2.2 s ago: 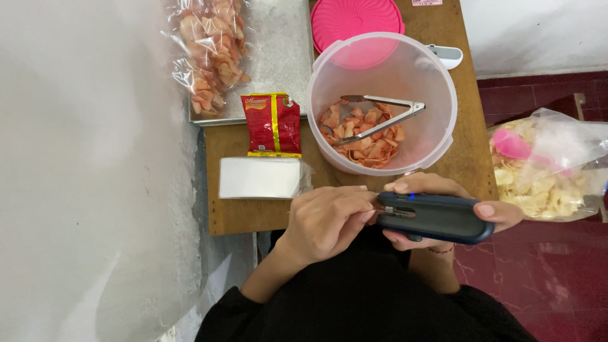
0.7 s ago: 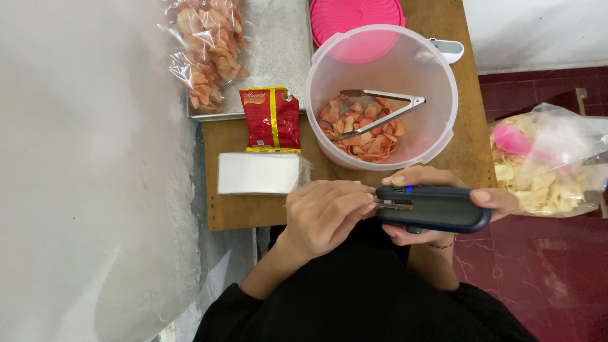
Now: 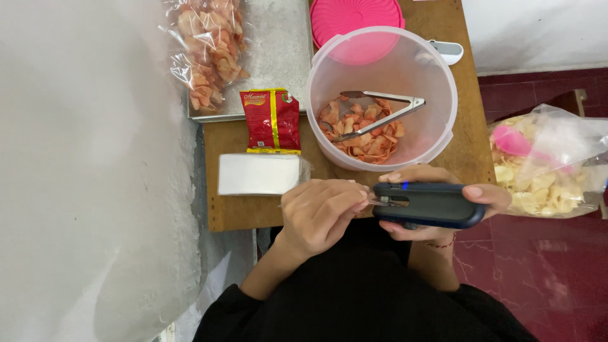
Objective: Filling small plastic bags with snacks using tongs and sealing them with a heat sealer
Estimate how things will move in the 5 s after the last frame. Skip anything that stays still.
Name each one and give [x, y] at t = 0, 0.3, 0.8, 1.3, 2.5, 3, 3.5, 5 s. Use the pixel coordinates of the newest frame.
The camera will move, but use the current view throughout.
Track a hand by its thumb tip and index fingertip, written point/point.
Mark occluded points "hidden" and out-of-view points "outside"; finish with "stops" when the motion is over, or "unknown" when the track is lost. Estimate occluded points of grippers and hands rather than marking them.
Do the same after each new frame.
small clear bag of orange chips: [371, 202] [371, 202] [373, 205] [375, 209] [376, 214] [373, 215] [373, 215] [366, 204]
left hand: [361, 199]/[361, 195] [361, 200]/[362, 196] [369, 204]/[368, 199] [371, 207]/[372, 205] [367, 211]/[369, 206] [364, 210]/[364, 206] [365, 210]/[363, 206] [349, 206]/[355, 198]
right hand: [386, 229]/[399, 173] [387, 229]/[400, 176] [456, 208]/[403, 188] [479, 213]/[403, 191] [480, 209]/[404, 191] [449, 216]/[403, 190] [400, 243]/[403, 184] [389, 233]/[399, 181]

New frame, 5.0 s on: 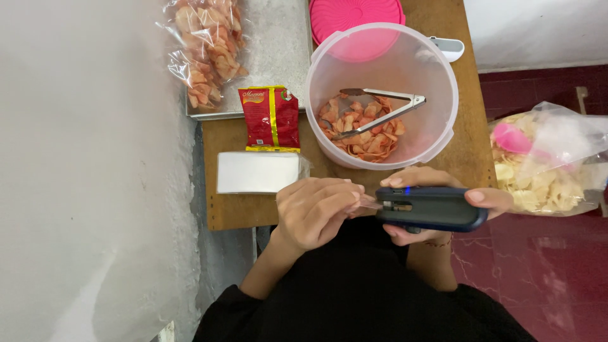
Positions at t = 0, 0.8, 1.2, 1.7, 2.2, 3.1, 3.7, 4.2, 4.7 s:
dark blue handheld heat sealer: [431, 208] [431, 202] [431, 199] [432, 198] [432, 201] [433, 192] [447, 184] [540, 141] [451, 139]
small clear bag of orange chips: [366, 203] [362, 200] [357, 199] [355, 197] [364, 199] [361, 193] [346, 186] [339, 178] [352, 186]
left hand: [349, 205]/[354, 197] [348, 201]/[351, 193] [348, 199]/[347, 191] [343, 195]/[347, 187] [356, 198]/[358, 192] [359, 190]/[359, 183] [338, 174]/[340, 168] [322, 155]/[337, 153] [336, 159]/[342, 154]
right hand: [389, 231]/[400, 179] [390, 220]/[402, 172] [430, 217]/[400, 169] [474, 189]/[402, 177] [392, 227]/[400, 171] [379, 217]/[414, 169] [395, 207]/[491, 165] [561, 157]/[589, 129] [432, 141]/[452, 142]

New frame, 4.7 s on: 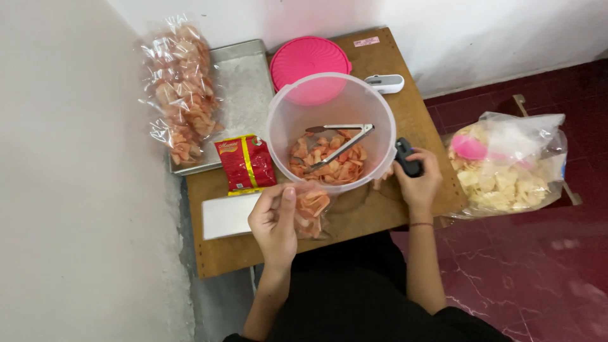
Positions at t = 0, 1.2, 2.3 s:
dark blue handheld heat sealer: [408, 158] [394, 172] hidden
small clear bag of orange chips: [310, 210] [318, 231] [289, 173]
left hand: [291, 189]/[297, 184] [299, 206]/[307, 192] [302, 199]/[293, 178]
right hand: [393, 162]/[408, 159] [336, 197]/[337, 193] [302, 152]/[287, 135]

